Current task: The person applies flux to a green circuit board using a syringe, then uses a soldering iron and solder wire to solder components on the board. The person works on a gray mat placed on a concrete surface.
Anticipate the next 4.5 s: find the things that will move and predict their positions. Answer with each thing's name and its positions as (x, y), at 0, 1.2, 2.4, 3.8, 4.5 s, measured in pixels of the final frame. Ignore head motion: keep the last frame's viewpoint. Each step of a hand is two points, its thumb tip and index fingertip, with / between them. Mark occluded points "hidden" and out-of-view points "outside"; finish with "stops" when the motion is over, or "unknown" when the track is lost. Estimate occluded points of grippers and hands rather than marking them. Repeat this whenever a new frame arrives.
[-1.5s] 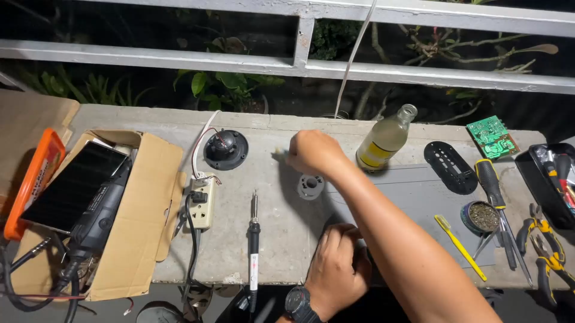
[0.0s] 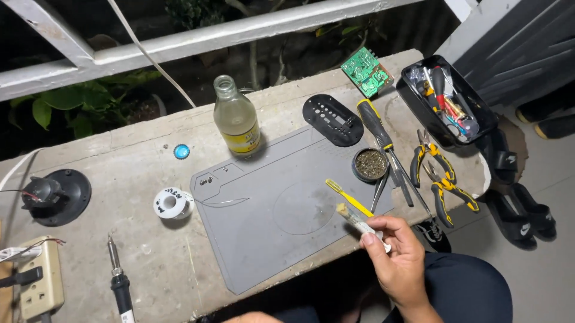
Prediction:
white flux syringe: (364, 229) (347, 212) (339, 215) (334, 220) (331, 222)
left hand: (280, 301)/(283, 281) (276, 271)/(265, 247) stops
right hand: (366, 235)/(370, 224) (362, 185)/(343, 202) (350, 190)/(331, 206) (345, 195)/(324, 212) (342, 197)/(320, 214)

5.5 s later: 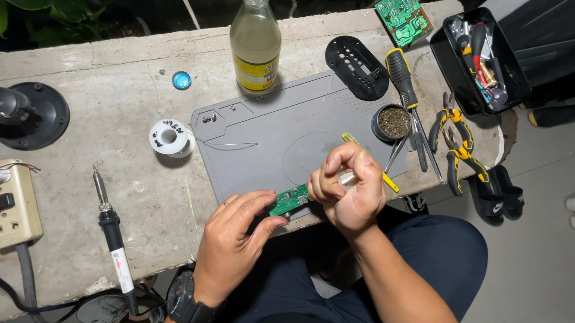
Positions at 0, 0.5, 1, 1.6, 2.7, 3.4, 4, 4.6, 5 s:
white flux syringe: (345, 179) (345, 178) (350, 177) (356, 175) (364, 171) (354, 182) (342, 183) (331, 182) (329, 183)
right hand: (364, 155)/(332, 169) (364, 154)/(332, 169) (370, 153)/(339, 166) (376, 150)/(345, 164) (397, 150)/(354, 160) (380, 158)/(352, 165) (362, 153)/(332, 162) (350, 153)/(316, 161) (348, 153)/(314, 163)

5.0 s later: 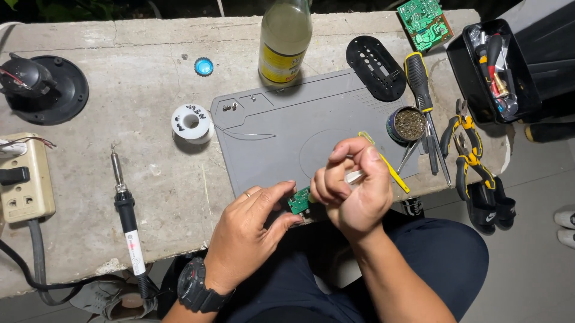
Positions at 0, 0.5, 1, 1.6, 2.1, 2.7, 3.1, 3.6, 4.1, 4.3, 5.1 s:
white flux syringe: (349, 179) (361, 183) (347, 187) (350, 185) (351, 183) (343, 189) (342, 188) (356, 174) (339, 183) (334, 194) (344, 193)
right hand: (371, 150)/(336, 157) (389, 153)/(354, 164) (371, 160)/(334, 167) (375, 157)/(341, 165) (373, 156)/(341, 164) (367, 160)/(332, 169) (364, 159)/(332, 169) (380, 143)/(350, 153) (361, 154)/(327, 163) (355, 172)/(320, 178) (369, 167)/(333, 174)

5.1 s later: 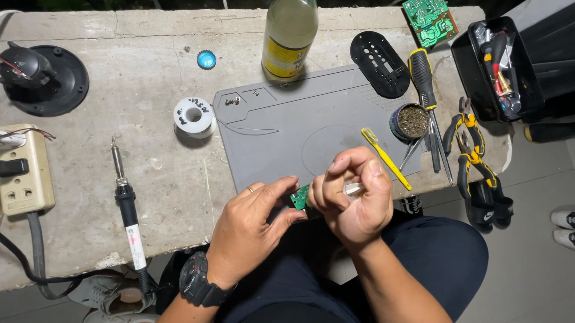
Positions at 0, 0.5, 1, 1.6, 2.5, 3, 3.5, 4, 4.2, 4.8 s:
white flux syringe: (349, 189) (341, 188) (362, 175) (365, 173) (349, 178) (342, 180) (334, 182) (346, 179) (358, 175) (353, 178)
right hand: (374, 164)/(338, 170) (363, 160)/(327, 169) (384, 148)/(355, 155) (387, 148)/(361, 150) (373, 151)/(344, 153) (365, 152)/(336, 157) (355, 156)/(327, 161) (368, 152)/(339, 157) (381, 149)/(353, 152) (377, 154)/(347, 154)

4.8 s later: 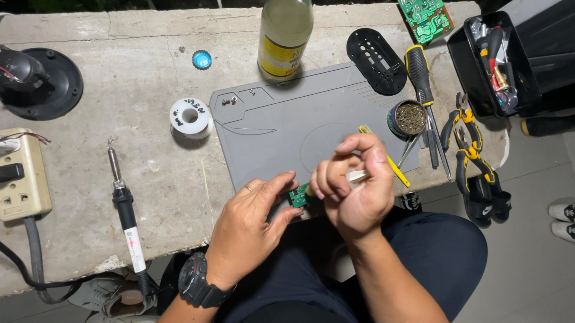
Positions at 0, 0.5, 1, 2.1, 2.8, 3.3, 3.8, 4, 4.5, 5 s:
white flux syringe: (351, 177) (345, 179) (349, 178) (385, 170) (364, 175) (360, 177) (371, 175) (357, 176) (364, 178) (360, 179)
narrow green circuit board: (299, 196) (299, 196) (301, 195) (313, 191) (307, 194) stops
right hand: (375, 152)/(345, 153) (366, 153)/(334, 155) (371, 153)/(341, 153) (416, 144)/(384, 143) (389, 150)/(359, 150) (384, 151)/(353, 151) (399, 150)/(369, 149) (381, 151)/(349, 153) (386, 152)/(358, 154) (385, 155)/(350, 155)

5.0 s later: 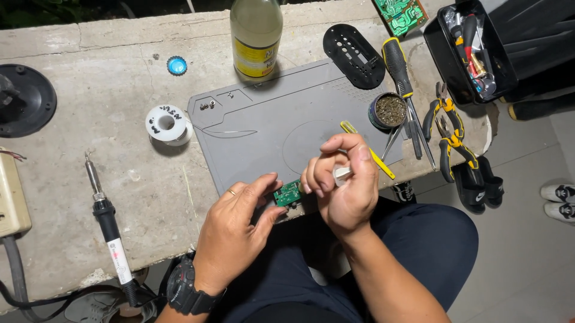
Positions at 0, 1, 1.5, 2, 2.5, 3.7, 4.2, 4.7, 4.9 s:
white flux syringe: (340, 175) (366, 162) (375, 162) (356, 156) (327, 165) (311, 174) (337, 128) (311, 103) (309, 107)
narrow green circuit board: (288, 193) (299, 189) (301, 187) (299, 186) (292, 192) (288, 194) (297, 182) stops
left hand: (283, 207)/(275, 177) (283, 207)/(274, 176) (283, 207)/(274, 176) (281, 207)/(271, 172) (284, 209)/(270, 173) (284, 207)/(273, 171) (276, 201)/(268, 172) (233, 233)/(226, 213) (140, 245)/(108, 239)
right hand: (363, 149)/(329, 152) (395, 134)/(359, 135) (405, 135)/(370, 136) (403, 122)/(371, 137) (371, 142)/(346, 148) (345, 154)/(325, 161) (351, 95)/(341, 87) (321, 96)/(319, 94) (321, 120)/(317, 112)

